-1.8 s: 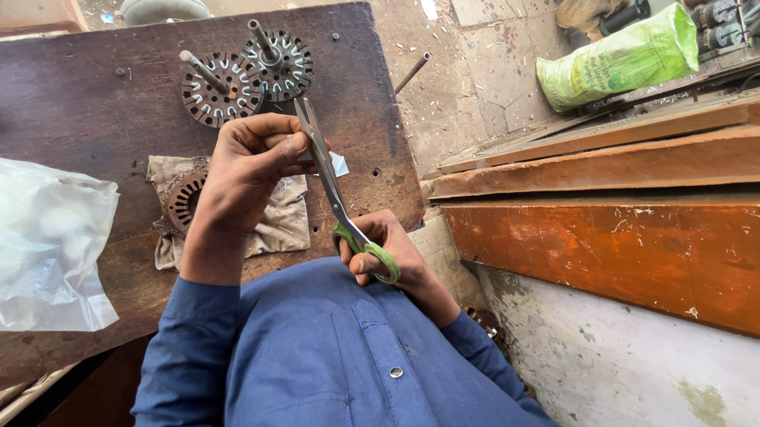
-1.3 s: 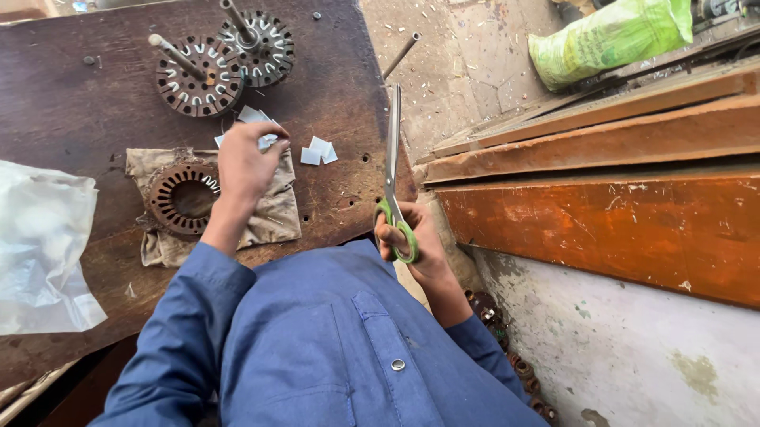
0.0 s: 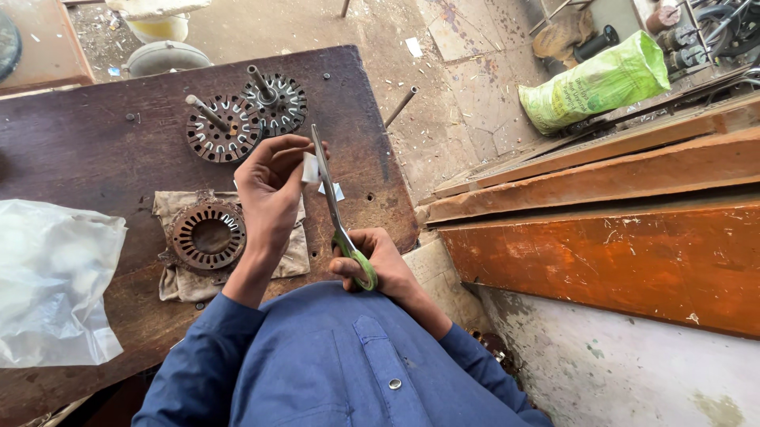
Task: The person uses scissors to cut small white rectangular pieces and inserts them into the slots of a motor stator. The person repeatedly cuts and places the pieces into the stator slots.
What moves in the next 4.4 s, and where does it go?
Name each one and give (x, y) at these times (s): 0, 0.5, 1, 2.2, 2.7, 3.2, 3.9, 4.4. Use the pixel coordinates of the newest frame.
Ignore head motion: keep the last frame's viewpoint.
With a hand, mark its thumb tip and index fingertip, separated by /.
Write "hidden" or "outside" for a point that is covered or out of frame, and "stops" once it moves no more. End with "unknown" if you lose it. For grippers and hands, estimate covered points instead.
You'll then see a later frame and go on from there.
green-handled scissors: (336, 219) (337, 219) (337, 221) (328, 223) (328, 223) (329, 225) (355, 219) (396, 223)
small white insulation piece: (310, 168) (304, 154) (312, 160) (289, 160) (287, 161) (289, 163) (295, 162) hidden
left hand: (308, 160)/(309, 136) (299, 160)/(307, 136) (295, 157)/(308, 140) (301, 165)/(265, 147) (298, 164)/(260, 145) (300, 168)/(270, 146) (293, 164)/(273, 140) (317, 183)/(312, 162)
right hand: (332, 265)/(337, 261) (331, 267)/(333, 260) (364, 277)/(337, 270) (342, 281)/(337, 270) (341, 282)/(338, 273) (342, 283)/(339, 275) (381, 270)/(349, 265) (394, 256)/(381, 257)

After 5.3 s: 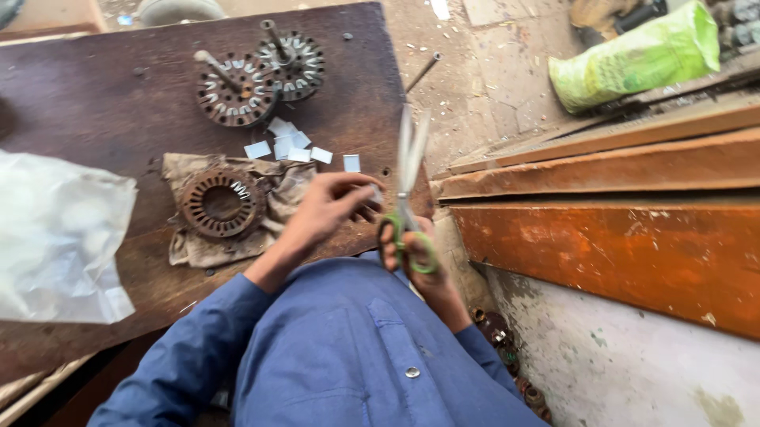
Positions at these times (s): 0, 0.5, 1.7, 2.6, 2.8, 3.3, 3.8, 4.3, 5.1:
green-handled scissors: (403, 199) (389, 200) (373, 204) (369, 205) (367, 205) (366, 204) (404, 201) (396, 208) (379, 205)
small white insulation piece: (375, 196) (375, 133) (342, 131) (335, 131) (333, 130) (334, 132) (293, 148) hidden hidden
small white insulation piece: (321, 155) (321, 155) (321, 155) (321, 155) (321, 155) (321, 155) (321, 155) (343, 134) (353, 132)
left hand: (371, 190)/(382, 185) (361, 130)/(370, 120) (350, 138)/(345, 112) (345, 138)/(323, 113) (342, 138)/(322, 110) (346, 138)/(324, 105) (299, 150)/(305, 137) (339, 136)/(349, 130) (363, 140)/(368, 136)
right hand: (405, 239)/(382, 234) (403, 251)/(385, 243) (385, 262)/(368, 254) (378, 266)/(372, 257) (377, 265)/(370, 258) (372, 263)/(370, 255) (399, 242)/(390, 241) (387, 257)/(382, 250) (397, 261)/(377, 255)

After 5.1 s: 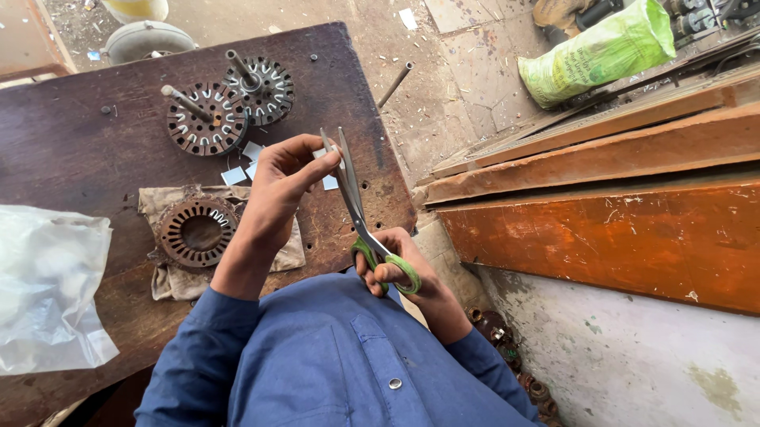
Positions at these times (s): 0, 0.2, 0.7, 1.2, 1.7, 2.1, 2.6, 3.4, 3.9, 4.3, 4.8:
green-handled scissors: (359, 221) (358, 220) (357, 220) (355, 222) (354, 222) (353, 223) (391, 203) (367, 212) (346, 210) stops
small white insulation piece: (324, 153) (323, 152) (320, 152) (317, 155) (314, 157) (312, 158) (264, 170) hidden hidden hidden hidden
small white insulation piece: (330, 181) (330, 181) (330, 181) (330, 181) (330, 181) (330, 181) (330, 181) (329, 158) (320, 131) (312, 136) (309, 137)
left hand: (336, 159)/(340, 154) (335, 156)/(340, 153) (333, 156)/(337, 152) (331, 158)/(335, 159) (327, 159)/(329, 161) (326, 161)/(328, 161) (294, 162)/(290, 158) (331, 162)/(334, 140) (317, 132)/(326, 114) (322, 142)/(319, 118) (321, 142)/(315, 117)
right hand: (380, 275)/(362, 270) (380, 272)/(363, 267) (377, 272)/(362, 268) (369, 276)/(362, 272) (370, 276)/(364, 274) (368, 278)/(362, 274) (391, 245)/(378, 244) (355, 251)/(355, 249) (346, 259)/(342, 255) stops

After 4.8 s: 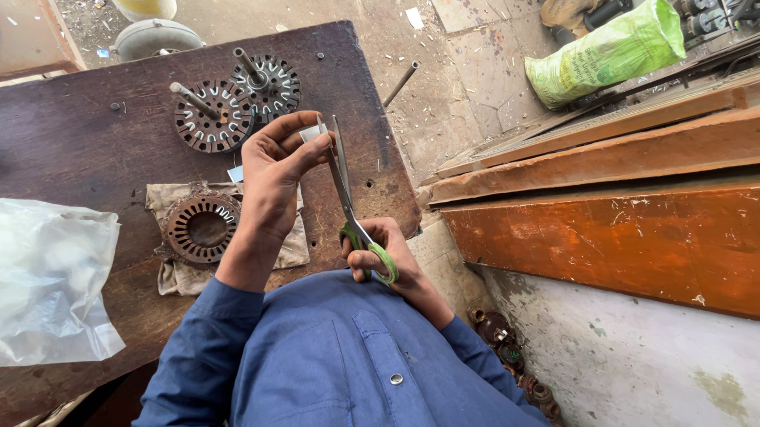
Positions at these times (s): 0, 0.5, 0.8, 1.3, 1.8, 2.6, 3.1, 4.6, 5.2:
green-handled scissors: (348, 210) (345, 211) (345, 211) (347, 212) (348, 212) (364, 196) (369, 173) (379, 168) (379, 168)
small white insulation piece: (312, 134) (313, 134) (312, 135) (314, 145) (314, 153) (297, 151) (242, 182) (231, 236) (241, 258)
left hand: (324, 139)/(318, 115) (320, 139)/(307, 119) (319, 139)/(304, 121) (323, 148)/(325, 134) (324, 157)/(327, 148) (302, 143)/(306, 136) (271, 183)/(277, 170) (262, 234)/(268, 225) (268, 248)/(272, 238)
right hand: (350, 259)/(347, 254) (352, 260)/(347, 255) (354, 263)/(348, 256) (359, 264)/(349, 261) (368, 267)/(351, 261) (348, 239)/(350, 229) (364, 200)/(377, 177) (292, 245)/(276, 230) (286, 251)/(282, 245)

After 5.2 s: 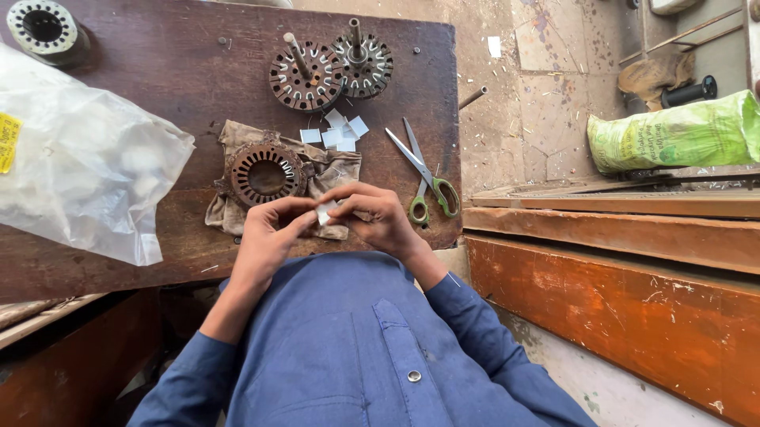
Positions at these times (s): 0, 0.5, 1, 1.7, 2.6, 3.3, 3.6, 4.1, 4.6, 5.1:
rusty ring-shaped motor stator: (266, 177) (266, 177) (266, 177) (266, 177) (271, 170) (299, 178) (306, 184) (303, 193) stops
small white insulation piece: (327, 212) (308, 201) (315, 218) (311, 209) (331, 188) (326, 180) (327, 178) (319, 183) stops
left hand: (315, 214)/(320, 207) (296, 199)/(302, 192) (306, 217)/(308, 215) (301, 207)/(301, 210) (291, 207)/(252, 133) (304, 207)/(293, 136) (315, 173)/(299, 148) (297, 157)/(298, 142) (300, 144)/(311, 141) (299, 147)/(306, 147)
right hand: (332, 223)/(332, 216) (334, 211)/(320, 192) (329, 224)/(316, 214) (322, 215)/(315, 207) (338, 192)/(340, 190) (330, 184)/(333, 180) (333, 191)/(337, 186) (328, 197)/(330, 192) (329, 197)/(322, 186) (325, 192)/(324, 187)

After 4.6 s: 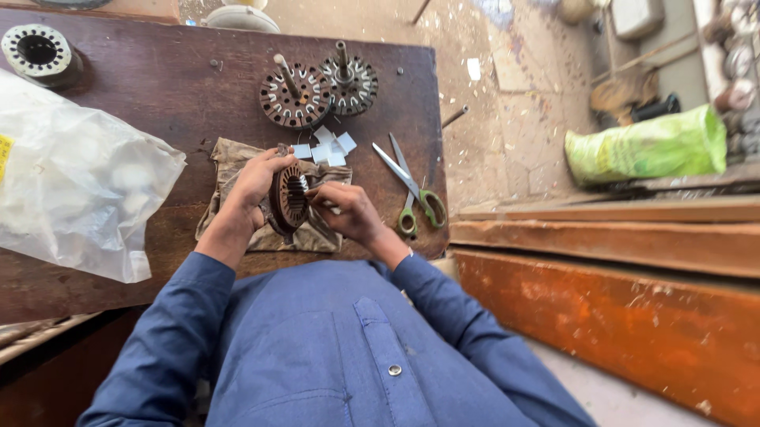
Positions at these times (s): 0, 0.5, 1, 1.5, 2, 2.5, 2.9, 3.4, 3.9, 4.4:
rusty ring-shaped motor stator: (290, 198) (290, 199) (289, 202) (288, 205) (288, 203) (292, 203) (298, 196) (326, 200) (312, 195) (310, 195)
left hand: (290, 156)/(300, 154) (289, 159)/(296, 159) (289, 161)/(289, 156) (289, 162)/(293, 158) (286, 162)/(289, 156) (290, 157)/(292, 158) (288, 136)/(302, 159) (305, 153)/(306, 163) (301, 158)/(300, 172) (300, 160)/(302, 171)
right hand: (317, 207)/(311, 196) (314, 202)/(313, 197) (307, 208)/(308, 192) (309, 202)/(306, 193) (311, 199)/(311, 183) (308, 199)/(315, 182) (319, 199)/(319, 183) (319, 217)/(328, 186) (312, 210)/(322, 185) (308, 211)/(322, 185)

